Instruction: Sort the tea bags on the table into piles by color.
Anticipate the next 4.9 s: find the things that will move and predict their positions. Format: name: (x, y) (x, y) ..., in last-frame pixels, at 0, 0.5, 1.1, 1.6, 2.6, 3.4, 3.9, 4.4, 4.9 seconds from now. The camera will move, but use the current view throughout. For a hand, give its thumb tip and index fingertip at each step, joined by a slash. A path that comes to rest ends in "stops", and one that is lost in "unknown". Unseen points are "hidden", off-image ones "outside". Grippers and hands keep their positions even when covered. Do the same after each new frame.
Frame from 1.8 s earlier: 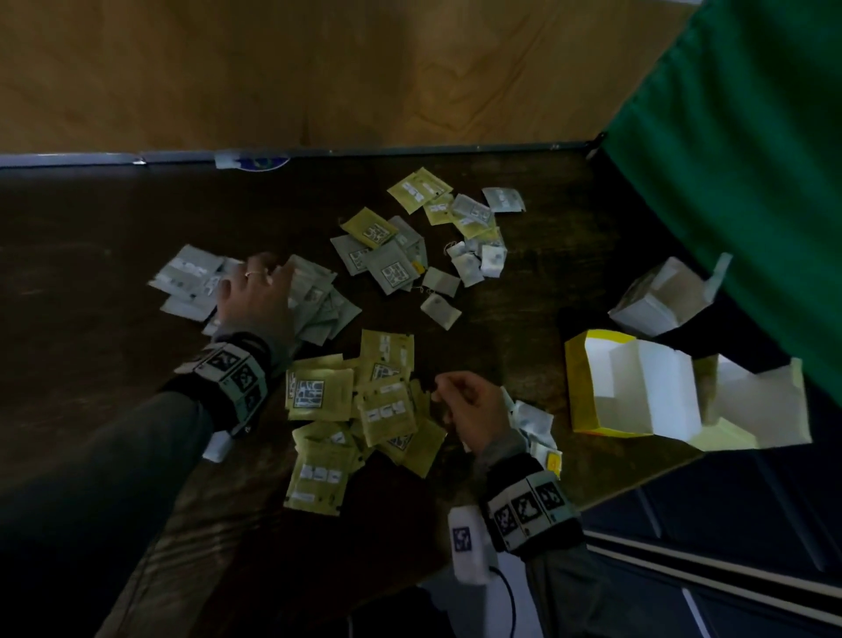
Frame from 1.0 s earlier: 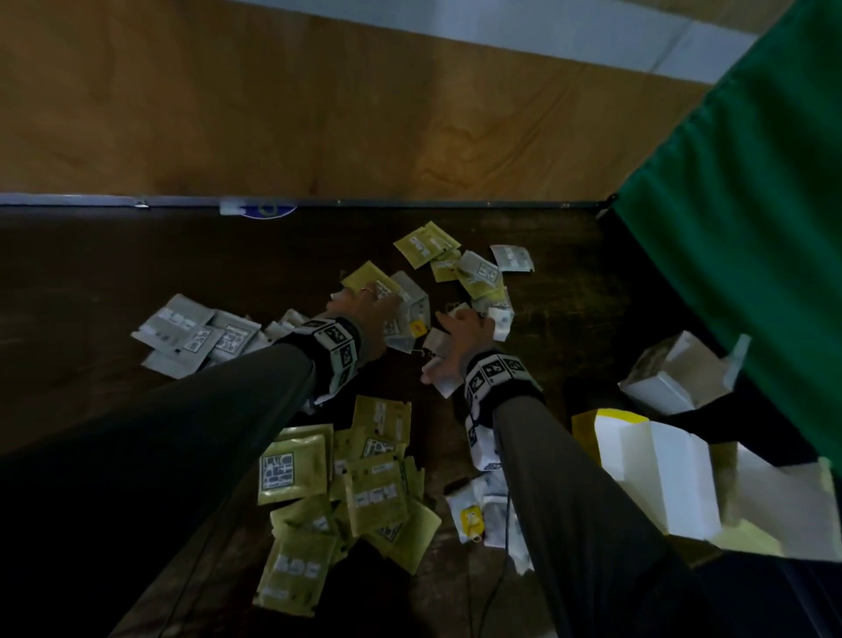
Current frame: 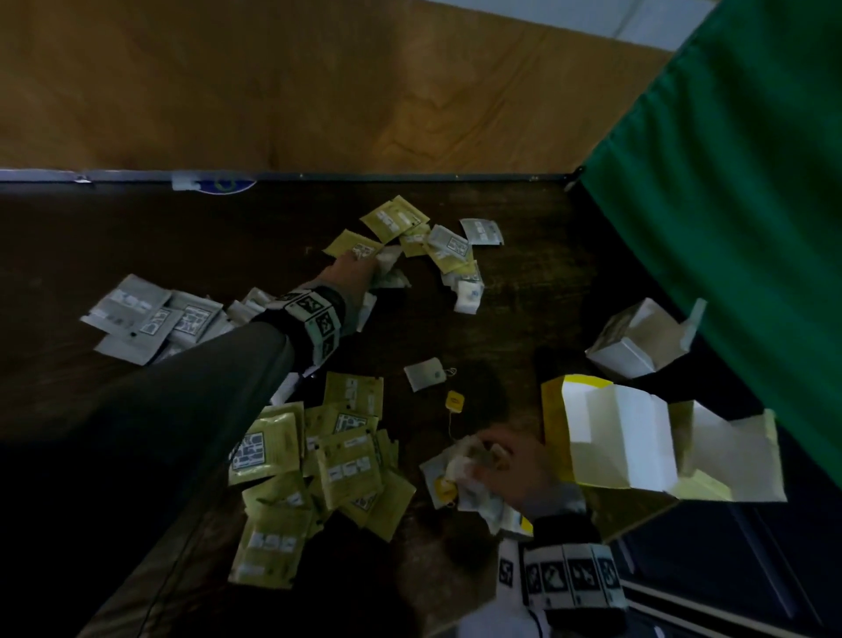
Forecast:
bunch of grey tea sachets: (375, 276) (431, 331) (250, 318) (197, 339) (197, 339) (197, 339) hidden hidden hidden
white tea bag with yellow tag: (421, 318) (461, 340) (482, 416) (481, 467) (481, 467) hidden hidden hidden hidden
pair of grey tea sachets: (392, 275) (392, 275) (392, 275) (398, 294) (396, 282) (450, 303) (232, 301) (93, 369) (93, 369)
bunch of white tea bags: (466, 292) (466, 292) (466, 292) (466, 292) (465, 282) (457, 357) (475, 408) (470, 461) (470, 461)
left hand: (357, 317)/(374, 267) (441, 318)/(444, 323) (257, 288)/(273, 270) (398, 340)/(399, 295) (395, 293)/(393, 265) (451, 290)/(447, 287) (256, 303)/(247, 284) (328, 363)/(340, 316) (435, 470)/(445, 395)
right hand: (465, 464)/(470, 439) (442, 332)/(445, 329) (484, 396)/(473, 390) (475, 441)/(479, 426) (449, 284)/(478, 277) (448, 329)/(440, 318) (475, 401)/(475, 387) (491, 450)/(487, 441) (475, 498)/(513, 482)

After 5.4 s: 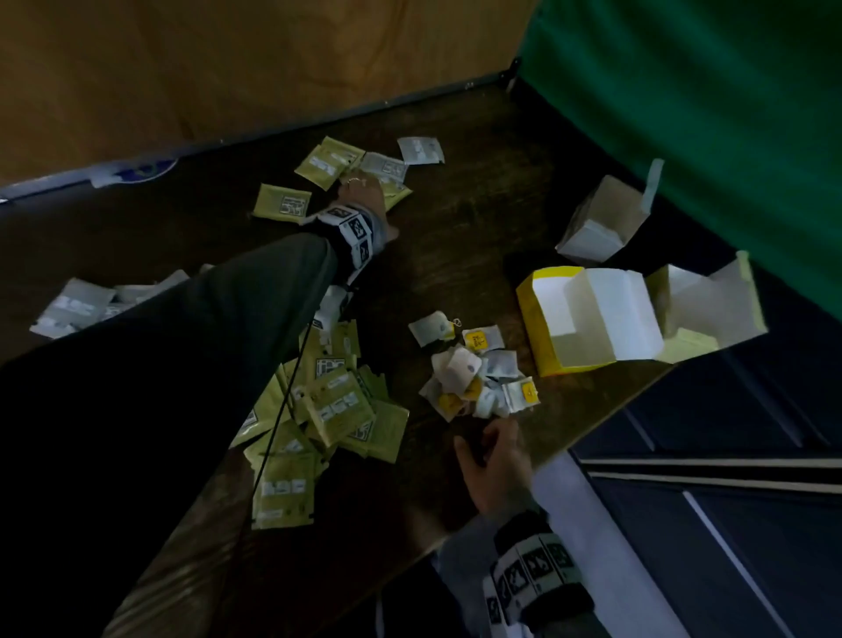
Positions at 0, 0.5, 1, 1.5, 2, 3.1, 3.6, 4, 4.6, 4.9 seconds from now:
yellow tea sachet: (324, 164) (324, 164) (333, 179) (429, 261) (347, 302) (285, 438) hidden hidden hidden hidden
grey tea sachet: (384, 168) (384, 168) (383, 173) (464, 224) (418, 287) (189, 292) hidden hidden hidden hidden
grey tea sachet: (421, 150) (421, 150) (421, 150) (421, 150) (421, 150) (421, 150) (404, 163) (395, 178) (353, 181) (370, 179)
yellow tea sachet: (282, 203) (282, 203) (282, 203) (282, 203) (282, 203) (282, 203) (271, 202) (263, 201) (311, 228) (292, 191)
yellow tea sachet: hidden hidden (315, 191) (315, 191) (315, 191) (315, 191) (315, 191) (315, 191) (319, 189) (293, 154)
yellow tea sachet: (393, 193) (393, 193) (393, 193) (393, 193) (393, 193) (393, 193) (393, 193) (393, 193) (393, 193) (362, 147)
left hand: (401, 232)/(367, 185) (405, 213)/(388, 154) (364, 201)/(356, 180) (424, 279)/(444, 258) (330, 302)/(340, 268) (201, 298)/(183, 231) (302, 219)/(265, 167) (275, 186)/(255, 179) (321, 210)/(305, 189) (287, 166)/(273, 175)
right hand: (457, 442)/(483, 436) (448, 432)/(474, 426) (455, 434)/(475, 427) (469, 255)/(464, 249) (431, 297)/(416, 295) (382, 182)/(380, 175) (385, 174)/(403, 159) (384, 192)/(405, 172) (340, 188)/(372, 150) (357, 181)/(373, 180)

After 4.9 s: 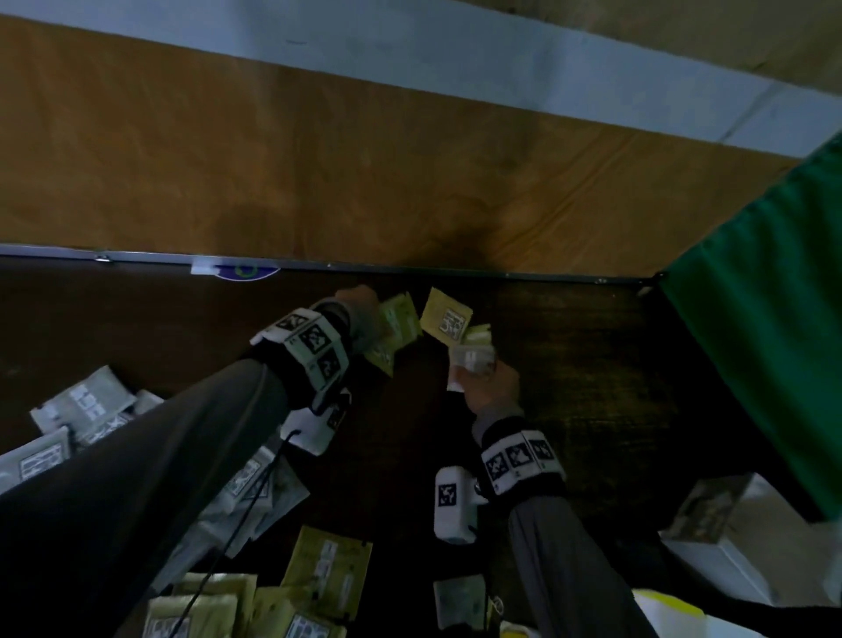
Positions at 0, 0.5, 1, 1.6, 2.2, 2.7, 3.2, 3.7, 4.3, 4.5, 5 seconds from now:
grey tea sachet: (471, 363) (518, 369) (567, 404) (502, 434) (308, 584) (402, 576) outside outside (188, 476) stops
yellow tea sachet: (382, 353) (478, 405) (529, 415) (453, 458) (237, 565) (247, 610) outside hidden hidden hidden hidden
yellow tea sachet: (399, 320) (489, 383) (541, 394) (467, 422) (236, 563) (251, 599) outside hidden hidden hidden hidden
yellow tea sachet: (476, 337) (523, 341) (570, 378) (497, 398) (282, 570) (275, 606) (315, 635) hidden hidden hidden hidden
yellow tea sachet: (446, 316) (446, 316) (436, 351) (426, 440) (264, 505) (284, 508) (339, 505) stops
left hand: (387, 329)/(370, 328) (470, 379)/(480, 377) (431, 376)/(427, 325) (457, 456)/(454, 452) (253, 621)/(274, 548) outside/(264, 573) outside/(300, 596) outside outside outside outside
right hand: (456, 364)/(473, 362) (494, 365)/(489, 368) (532, 401)/(537, 400) (456, 448)/(465, 435) (299, 591)/(302, 605) (414, 612)/(402, 612) outside outside outside outside outside

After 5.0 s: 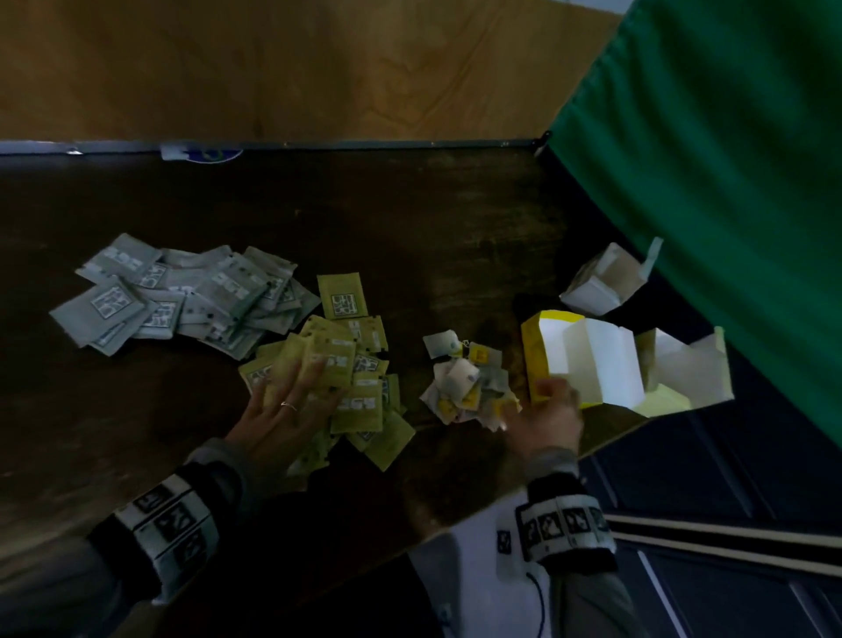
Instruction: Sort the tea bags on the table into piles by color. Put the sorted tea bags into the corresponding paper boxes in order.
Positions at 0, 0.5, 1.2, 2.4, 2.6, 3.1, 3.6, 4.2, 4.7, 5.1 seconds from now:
yellow paper box: (581, 359) (551, 334) (570, 325) stops
white tea bag with yellow tag: (508, 420) (508, 420) (522, 417) (540, 332) (523, 334) (525, 338) (525, 338) hidden hidden hidden
white tea bag with yellow tag: hidden hidden hidden (511, 410) (511, 410) (504, 406) (545, 386) (534, 329) hidden hidden
white tea bag with yellow tag: hidden hidden hidden hidden hidden hidden hidden (478, 346) (510, 346) (521, 344)
left hand: (307, 499)/(349, 384) (433, 427)/(450, 408) (469, 376)/(463, 360) (501, 324)/(502, 312) (483, 333)/(493, 326) (457, 383)/(464, 358) (461, 405)/(470, 401) (500, 368)/(496, 356) (515, 330)/(510, 332) (509, 352)/(514, 344)
right hand: (506, 402)/(535, 386) (547, 391)/(535, 388) (518, 418)/(519, 414) (549, 331)/(548, 326) (535, 337)/(532, 323) (500, 405)/(508, 390) (542, 380)/(546, 373) (530, 337)/(540, 323) (513, 351)/(515, 349) (519, 350)/(521, 346)

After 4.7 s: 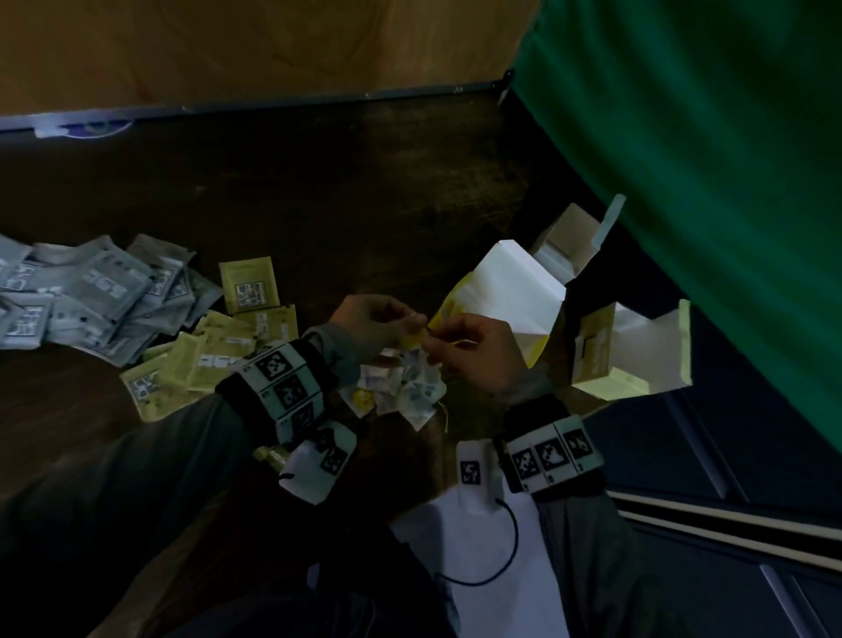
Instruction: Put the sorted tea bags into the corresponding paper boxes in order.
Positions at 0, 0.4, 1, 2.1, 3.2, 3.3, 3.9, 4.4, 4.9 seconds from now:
white tea bag with yellow tag: (414, 338) (427, 336) (471, 307) (464, 325) hidden hidden hidden hidden hidden
white tea bag with yellow tag: (425, 375) (425, 375) (425, 375) (456, 364) (486, 306) (464, 321) (464, 321) hidden hidden
white tea bag with yellow tag: (417, 405) (417, 405) (417, 405) (417, 405) (417, 405) (417, 405) (416, 411) (438, 362) (443, 344)
left hand: (427, 317)/(421, 320) (421, 343)/(425, 334) (372, 366)/(370, 353) (380, 342)/(378, 325) (368, 362)/(379, 353) (360, 350)/(369, 342) (371, 362)/(373, 309) (412, 376)/(417, 334) (420, 350)/(429, 330)
right hand: (425, 341)/(430, 338) (430, 341)/(435, 335) (474, 298)/(485, 297) (454, 366)/(448, 354) (487, 328)/(508, 305) (469, 334)/(475, 323) (417, 406)/(433, 403) (440, 362)/(465, 335) (447, 350)/(457, 333)

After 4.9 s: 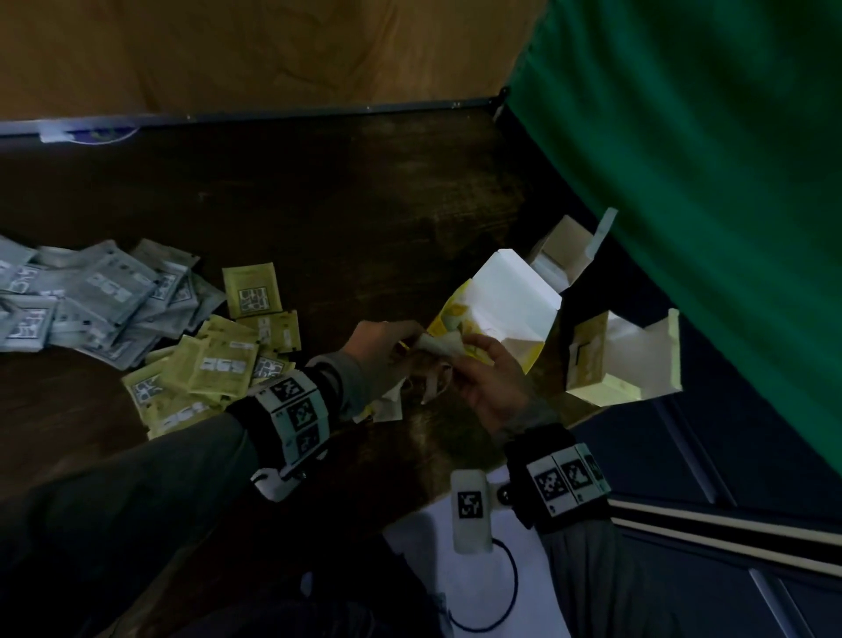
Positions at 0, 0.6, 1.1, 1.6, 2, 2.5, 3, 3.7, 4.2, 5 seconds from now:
white tea bag with yellow tag: (443, 347) (446, 358) (443, 342) (483, 321) (493, 320) (501, 350) hidden hidden hidden hidden
white tea bag with yellow tag: hidden (411, 389) (411, 389) (411, 389) (411, 389) (413, 387) (457, 369) (517, 323) (481, 324) (491, 341)
white tea bag with string: hidden hidden hidden hidden hidden (383, 381) (381, 366) (372, 347) (378, 347) (424, 322)
left hand: (421, 353)/(429, 334) (410, 327)/(415, 322) (420, 342)/(425, 321) (424, 343)/(419, 320) (367, 367)/(372, 353) (375, 392)/(399, 364) (370, 371)/(380, 364) (374, 358)/(374, 334) (382, 340)/(392, 332) (415, 327)/(417, 305)
right hand: (447, 353)/(456, 337) (446, 372)/(444, 346) (454, 330)/(454, 322) (497, 323)/(495, 329) (508, 345)/(512, 319) (404, 387)/(415, 365) (443, 368)/(443, 358) (510, 330)/(524, 315) (485, 330)/(493, 343) (436, 336)/(439, 322)

